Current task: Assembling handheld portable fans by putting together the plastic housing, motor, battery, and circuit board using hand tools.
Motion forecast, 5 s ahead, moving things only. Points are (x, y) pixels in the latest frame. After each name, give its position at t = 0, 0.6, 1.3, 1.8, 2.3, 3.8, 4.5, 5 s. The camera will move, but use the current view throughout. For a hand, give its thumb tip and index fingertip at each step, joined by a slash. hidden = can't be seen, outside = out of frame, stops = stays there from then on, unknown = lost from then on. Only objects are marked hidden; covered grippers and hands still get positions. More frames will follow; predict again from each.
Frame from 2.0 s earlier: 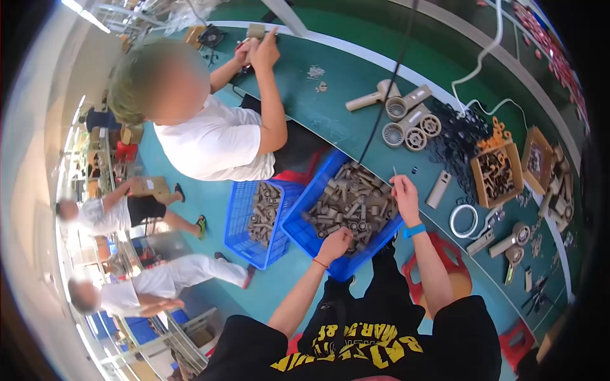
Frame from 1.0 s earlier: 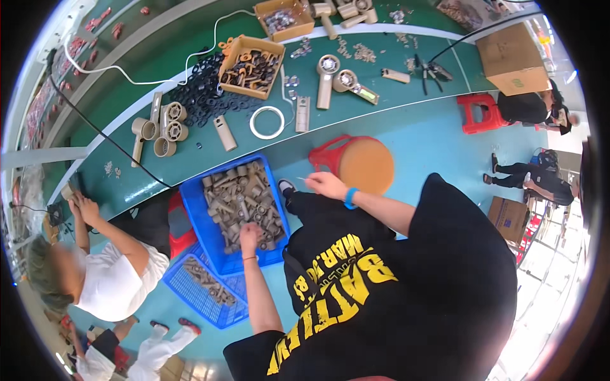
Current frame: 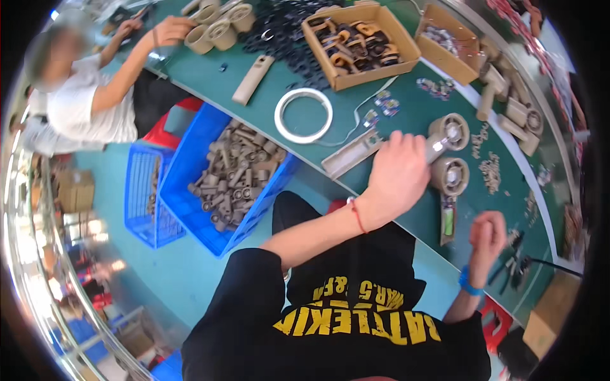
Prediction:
beige handheld fan: (437, 142) (288, 253) (290, 280) (367, 238) (410, 177) (414, 221) (415, 191) (420, 185)
metal tweezers: (390, 197) (292, 55) (230, 54) (550, 156) (493, 182) (495, 220) (465, 194) (444, 206)
small black display cover: hidden hidden hidden (515, 136) (461, 186) (446, 222) (422, 196) (415, 200)
left hand: (416, 168)/(412, 150) (300, 268)/(287, 244) (297, 287)/(283, 267) (355, 232)/(341, 203) (422, 139)/(418, 124) (417, 198)/(427, 164) (426, 165)/(427, 137) (425, 169)/(426, 136)
right hand: (484, 220)/(477, 220) (275, 72)/(279, 65) (239, 53)/(235, 52) (515, 146)/(505, 123) (468, 189)/(460, 180) (453, 227)/(451, 207) (431, 203)/(428, 191) (425, 205)/(425, 196)

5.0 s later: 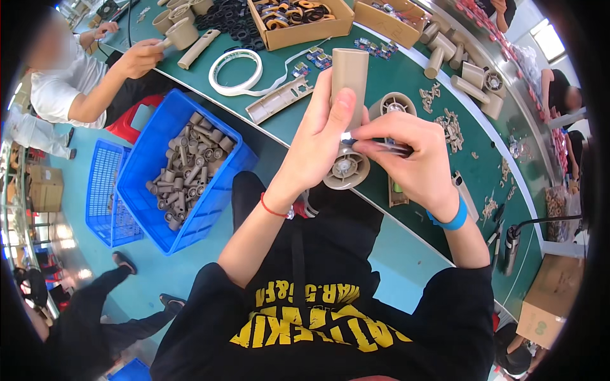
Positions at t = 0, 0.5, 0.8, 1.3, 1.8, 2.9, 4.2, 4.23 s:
beige handheld fan: (349, 116) (380, 112) (358, 115) (363, 113) (359, 114) (371, 134) (358, 116) (359, 116)
metal tweezers: (389, 147) (412, 149) (395, 146) (391, 139) (389, 144) (392, 154) (357, 139) (358, 139)
left hand: (346, 86)/(354, 71) (386, 126)/(365, 96) (364, 142)/(358, 91) (368, 144)/(368, 87) (366, 146)/(366, 94) (365, 166)/(372, 132) (359, 152)/(361, 120) (360, 152)/(361, 120)
right hand: (364, 148)/(360, 134) (397, 150)/(394, 138) (378, 148)/(375, 140) (375, 143)/(375, 133) (372, 141)/(374, 133) (383, 168)/(379, 153) (377, 145)/(378, 144) (377, 144)/(378, 144)

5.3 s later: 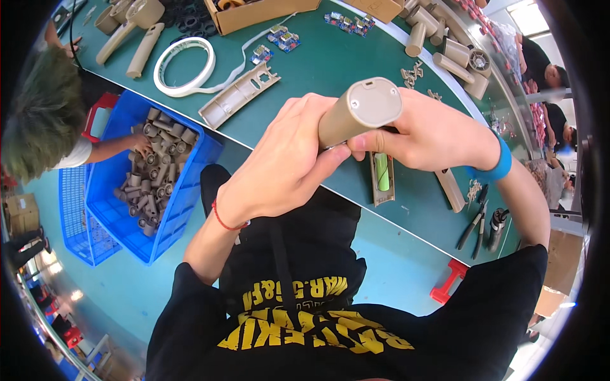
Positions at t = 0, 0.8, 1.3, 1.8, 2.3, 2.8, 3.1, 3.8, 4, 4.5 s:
beige handheld fan: (353, 116) (306, 98) (252, 187) (266, 241) (263, 226) (264, 234) (271, 235) (265, 197) (266, 193) (256, 195)
open fan housing with green battery: (381, 167) (381, 167) (381, 167) (381, 167) (381, 167) (373, 133) (378, 132) (385, 141) (436, 151) (481, 147)
metal tweezers: (335, 146) (396, 143) (420, 143) (431, 132) (433, 177) (432, 183) stops
small black display cover: hidden hidden hidden (266, 251) (262, 238) (269, 250) (277, 247) (271, 224) hidden hidden
left hand: (340, 160)/(348, 117) (328, 131)/(326, 103) (260, 192)/(262, 155) (256, 234)/(273, 232) (262, 224)/(276, 221) (267, 241)/(278, 226) (273, 236)/(281, 225) (268, 212)/(279, 196) (270, 214)/(283, 197) (262, 213)/(279, 199)
right hand: (360, 141)/(365, 149) (452, 145)/(438, 158) (417, 152)/(420, 132) (432, 145)/(434, 129) (429, 182)/(437, 166) (360, 162)/(390, 130) (365, 156)/(389, 131) (366, 170)/(391, 141) (413, 186)/(405, 161) (513, 210)/(479, 163)

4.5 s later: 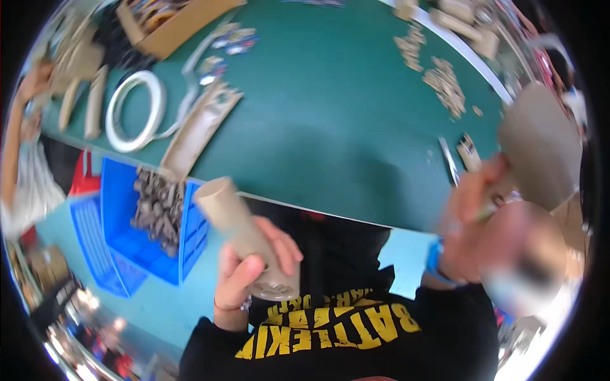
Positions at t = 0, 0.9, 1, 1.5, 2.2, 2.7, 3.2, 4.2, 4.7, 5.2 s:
beige handheld fan: (250, 240) (248, 242) (238, 250) (177, 246) (99, 219) (88, 187) (51, 126) (40, 109) hidden hidden
beige handheld fan: (77, 78) (77, 78) (77, 78) (77, 78) (77, 78) (77, 78) (77, 78) (77, 78) (62, 97) (140, 129)
open fan housing with green battery: (522, 162) (403, 133) (394, 133) (410, 127) (392, 136) stops
small black display cover: hidden (258, 263) (253, 270) (203, 263) (113, 224) (85, 185) hidden hidden hidden hidden
left hand: (259, 265)/(278, 233) (250, 267)/(259, 216) (249, 269)/(262, 220) (188, 269)/(213, 212) (98, 239)/(99, 175) (76, 199)/(81, 162) (39, 125)/(51, 106) (69, 78)/(66, 75) (72, 115)/(49, 107) (177, 183)/(96, 107)
right hand: (549, 234)/(513, 168) (408, 140)/(374, 137) (413, 136)/(374, 136) (434, 116)/(402, 121) (451, 113)/(446, 85) (319, 235)/(302, 236) (301, 210)/(288, 207) (303, 211)/(285, 207) (297, 215)/(281, 210) (305, 217)/(291, 215)

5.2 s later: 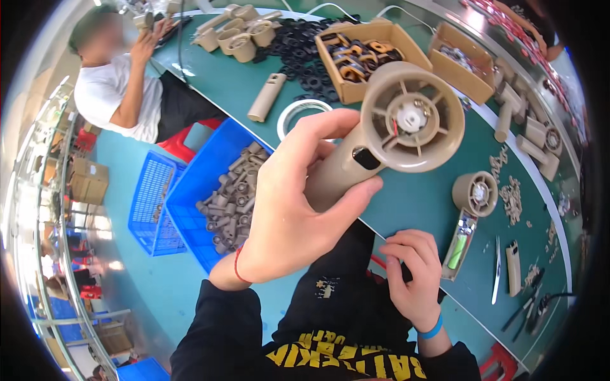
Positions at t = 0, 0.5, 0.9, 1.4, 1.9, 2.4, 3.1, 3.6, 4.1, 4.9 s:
beige handheld fan: (376, 148) (410, 198) (401, 200) (425, 206) (430, 201) (427, 199) (438, 208) (437, 212) (412, 195) (424, 203)
metal tweezers: (497, 271) (497, 271) (497, 271) (497, 271) (497, 271) (497, 271) (497, 271) (497, 271) (497, 271) (450, 270)
left hand: (365, 187)/(353, 116) (409, 222)/(405, 178) (406, 235)/(400, 179) (422, 228)/(417, 195) (427, 223)/(424, 196) (424, 221)/(422, 194) (434, 229)/(425, 196) (429, 238)/(427, 196) (415, 218)/(401, 179) (424, 240)/(427, 200)
right hand: (394, 258)/(389, 250) (448, 294)/(444, 291) (516, 285)/(517, 276) (520, 291)/(522, 284) (517, 288)/(520, 279) (517, 287)/(519, 279) (517, 286)/(520, 277) (517, 285)/(520, 277) (513, 285)/(515, 278) (439, 272)/(454, 262)

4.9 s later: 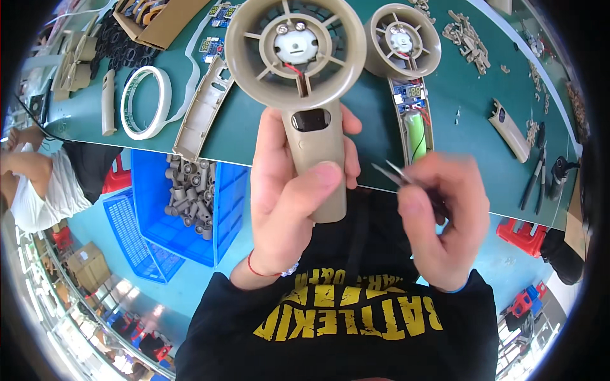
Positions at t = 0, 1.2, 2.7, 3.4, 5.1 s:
beige handheld fan: (307, 105) (298, 107) (317, 116) (313, 114) (303, 136)
metal tweezers: (412, 186) (374, 171) (375, 179) (369, 175) (419, 189)
left hand: (330, 168)/(317, 94) (336, 160)/(302, 106) (350, 178)/(320, 107) (345, 169)/(304, 106) (297, 177)/(339, 106)
right hand: (395, 191)/(412, 172) (361, 168)/(371, 161) (376, 191)/(364, 151) (366, 185)/(356, 158) (441, 191)/(430, 170)

